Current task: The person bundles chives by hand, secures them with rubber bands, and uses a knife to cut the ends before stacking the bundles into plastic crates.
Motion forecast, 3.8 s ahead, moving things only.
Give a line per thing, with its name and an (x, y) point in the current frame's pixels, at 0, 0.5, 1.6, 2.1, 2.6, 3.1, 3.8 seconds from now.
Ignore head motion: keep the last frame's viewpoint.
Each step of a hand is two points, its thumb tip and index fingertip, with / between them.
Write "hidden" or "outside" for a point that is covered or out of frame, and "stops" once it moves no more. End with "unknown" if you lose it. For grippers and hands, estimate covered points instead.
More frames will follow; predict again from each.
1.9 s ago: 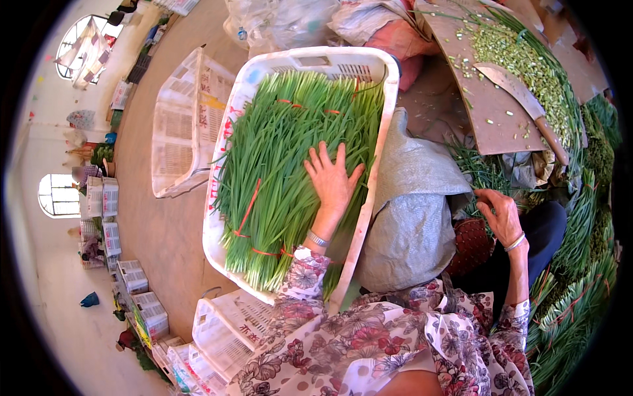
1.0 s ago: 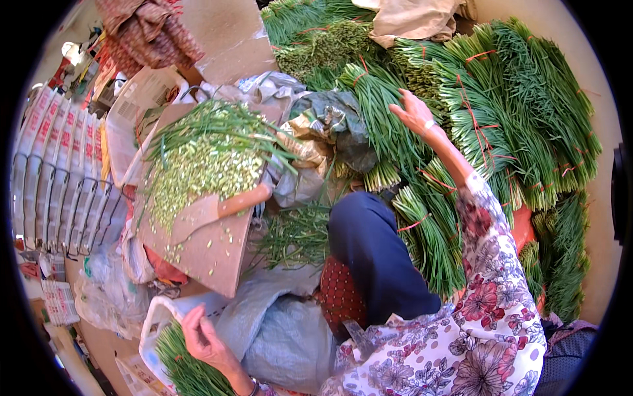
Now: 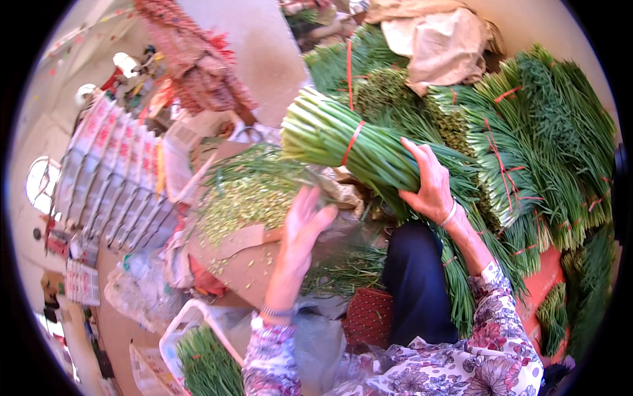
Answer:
chive bundle tied with a red band: (381, 158) (166, 257) (202, 300) (202, 320) (205, 312) (194, 333) (205, 331)
left hand: (326, 208)/(310, 186) (99, 270)/(106, 240) (213, 307)/(187, 266) (214, 338)/(183, 302) (221, 368)/(186, 347) (198, 354)/(199, 329) (212, 365)/(207, 343)
right hand: (403, 188)/(405, 138) (292, 276)/(256, 248) (286, 231)/(283, 220) (241, 269)/(244, 273) (237, 340)/(219, 310) (240, 371)/(222, 312) (214, 235)/(223, 191)

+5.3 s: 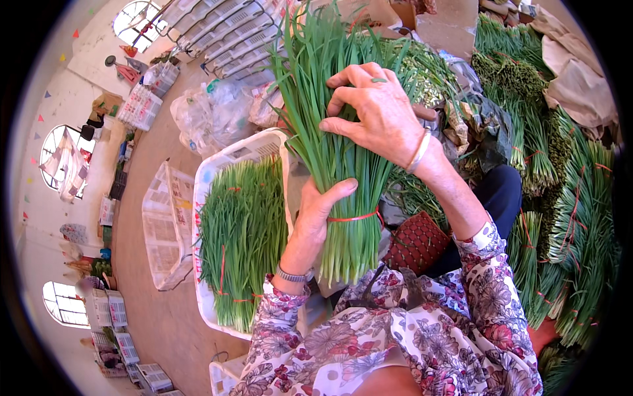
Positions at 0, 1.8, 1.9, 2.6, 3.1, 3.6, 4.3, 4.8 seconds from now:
chive bundle tied with a red band: (341, 153) (332, 163) (333, 163) (331, 170) (321, 136) (338, 135) (316, 172) (281, 89)
left hand: (353, 180)/(343, 156) (313, 172)/(313, 159) (314, 174)/(313, 159) (322, 191)/(318, 170) (321, 171)/(310, 152) (276, 133)/(303, 118) (282, 165)/(273, 142) (338, 183)/(244, 142)
right hand: (332, 121)/(344, 109) (347, 158)/(352, 139) (346, 158)/(351, 140) (350, 193)/(352, 186) (347, 126)/(353, 102) (380, 97)/(368, 95) (378, 257)/(364, 182) (296, 150)/(327, 70)

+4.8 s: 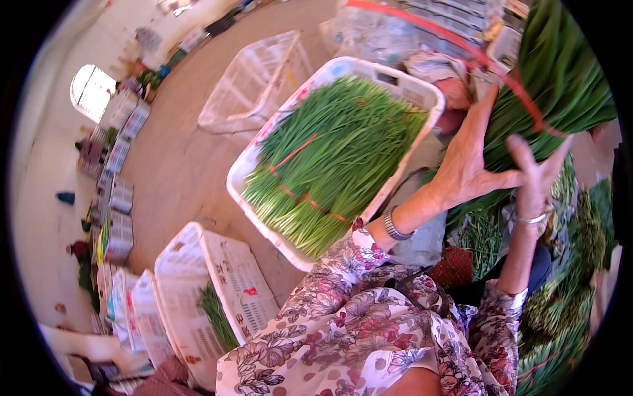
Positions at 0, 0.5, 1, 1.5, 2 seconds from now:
chive bundle tied with a red band: (539, 94) (392, 14) (280, 92) (293, 145) (297, 138)
left hand: (516, 185)/(487, 88) (263, 165)/(264, 171) (281, 171)/(282, 183) (284, 178)/(281, 177) (268, 163)/(264, 151)
right hand: (509, 133)/(555, 113) (403, 26)/outside (286, 95)/(252, 86) (289, 165)/(263, 161) (286, 172)/(260, 164)

